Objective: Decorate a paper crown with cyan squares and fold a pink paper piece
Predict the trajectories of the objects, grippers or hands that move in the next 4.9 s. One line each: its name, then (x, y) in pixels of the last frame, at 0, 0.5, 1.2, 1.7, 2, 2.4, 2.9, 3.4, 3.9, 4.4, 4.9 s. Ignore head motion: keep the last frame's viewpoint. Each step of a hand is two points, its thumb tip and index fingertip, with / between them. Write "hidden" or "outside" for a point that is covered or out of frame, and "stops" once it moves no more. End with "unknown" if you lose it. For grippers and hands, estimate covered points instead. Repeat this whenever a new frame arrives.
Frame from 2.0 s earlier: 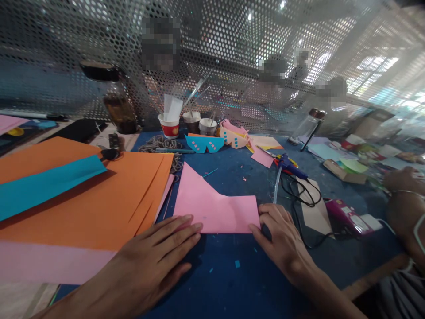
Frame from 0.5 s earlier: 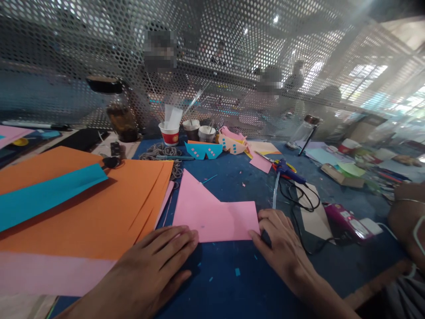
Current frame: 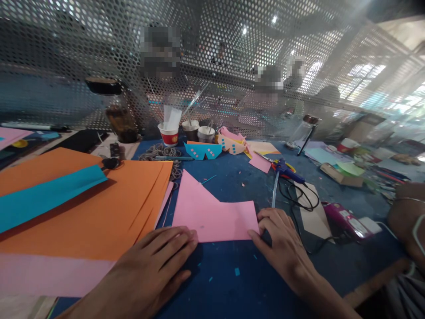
left hand: (189, 267)/(200, 240) (190, 265)/(200, 241) (190, 265)/(200, 242) (192, 268)/(203, 243) (204, 272)/(203, 241) (218, 273)/(220, 242) (216, 282)/(221, 244) (220, 280)/(221, 245) (221, 281)/(220, 247) (218, 278)/(217, 247) (216, 278)/(219, 245)
right hand: (254, 227)/(262, 236) (255, 228)/(262, 236) (257, 226)/(261, 229) (257, 226)/(260, 230) (257, 227)/(258, 231) (256, 228)/(255, 231) (241, 234)/(239, 237) (228, 235)/(225, 238) (233, 237)/(225, 236) (251, 238)/(241, 235) (263, 236)/(248, 236)

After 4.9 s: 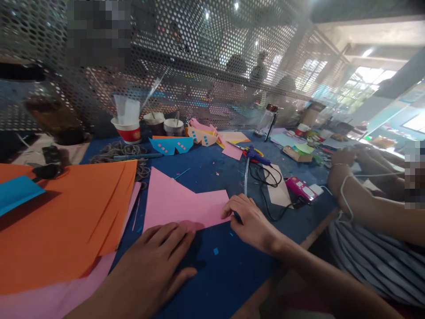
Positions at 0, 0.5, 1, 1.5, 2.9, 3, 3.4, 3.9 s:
left hand: (196, 264)/(198, 234) (192, 255)/(194, 236) (184, 229)/(190, 232) (193, 225)/(200, 231) (142, 243)/(162, 242) (142, 243)/(162, 242) (123, 252)/(155, 247) (114, 253)/(155, 246)
right hand: (238, 217)/(225, 219) (220, 219)/(212, 222) (209, 223)/(204, 224) stops

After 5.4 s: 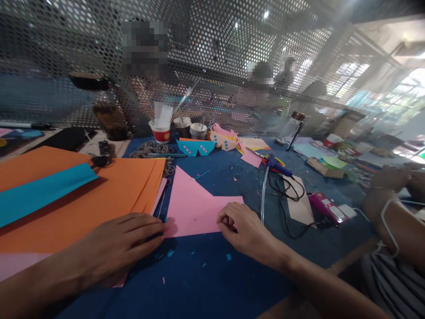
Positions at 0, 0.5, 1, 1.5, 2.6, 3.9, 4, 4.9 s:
pink paper piece with a pointed end: (201, 212) (201, 211) (203, 209) (203, 207) (209, 199) (219, 200) (217, 195) (191, 223)
left hand: (139, 247)/(167, 244) (155, 237)/(183, 228) (189, 233)/(201, 217) (188, 230)/(201, 211) (183, 212)/(178, 180) (172, 205)/(178, 185) (175, 204)/(177, 190) (160, 234)/(154, 229)
right hand: (224, 224)/(221, 226) (223, 224)/(220, 226) (223, 217)/(219, 217) (219, 212)/(217, 201) (242, 191)/(236, 193) (292, 161)/(293, 159) (281, 158)/(281, 155) (217, 179)/(218, 169)

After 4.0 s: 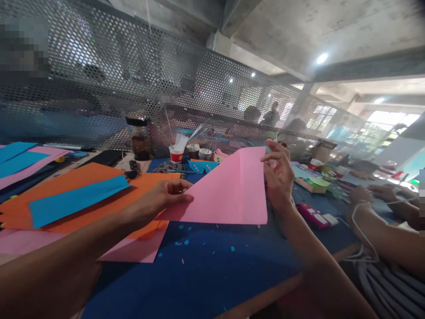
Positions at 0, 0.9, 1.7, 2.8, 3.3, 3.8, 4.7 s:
pink paper piece with a pointed end: (224, 191) (201, 225) (203, 237) (206, 237) (206, 237) (206, 237) (208, 232)
left hand: (196, 197)/(194, 192) (179, 227)/(172, 226) (209, 215)/(211, 206) (210, 215)/(209, 202) (210, 216)/(209, 202) (210, 216)/(209, 201) (210, 189)/(205, 189)
right hand: (263, 164)/(262, 163) (221, 190)/(221, 183) (222, 192)/(220, 190) (225, 195)/(219, 193) (225, 195)/(218, 194) (225, 196)/(219, 196) (226, 179)/(222, 178)

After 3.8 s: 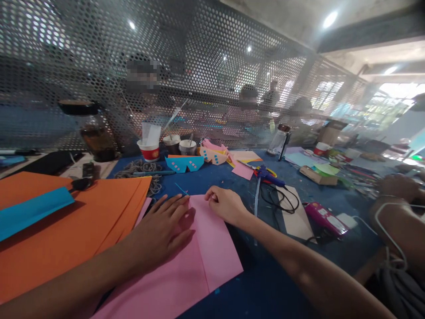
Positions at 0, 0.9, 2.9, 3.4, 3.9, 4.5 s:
pink paper piece with a pointed end: (186, 261) (181, 264) (176, 291) (178, 281) (195, 280) (182, 260)
left hand: (191, 231)/(192, 209) (186, 199)/(183, 196) (186, 212)/(178, 214) (181, 202)/(174, 206) (185, 214)/(179, 214) (173, 198)/(166, 201)
right hand: (213, 201)/(205, 200) (207, 183)/(204, 181) (186, 222)/(189, 230) (192, 226)/(192, 229) (192, 222)/(197, 226) (200, 221)/(205, 222)

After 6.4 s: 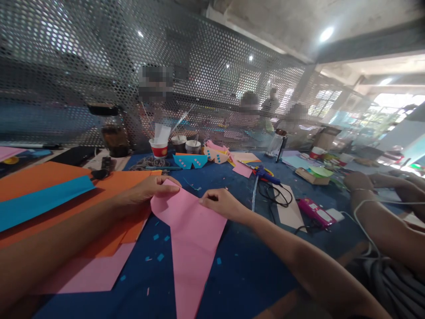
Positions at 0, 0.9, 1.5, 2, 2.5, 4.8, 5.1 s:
pink paper piece with a pointed end: (194, 235) (195, 238) (201, 234) (185, 223) (189, 242) (184, 249) (186, 250)
left hand: (182, 188)/(178, 189) (176, 193)/(173, 193) (171, 187)/(171, 189) (181, 184)/(187, 188) (196, 202)/(192, 200) unknown
right hand: (199, 201)/(203, 209) (197, 207)/(203, 210) (201, 204)/(209, 207) (200, 193)/(207, 200) (183, 219)/(188, 190) (205, 187)/(206, 188) (205, 190)/(212, 187)

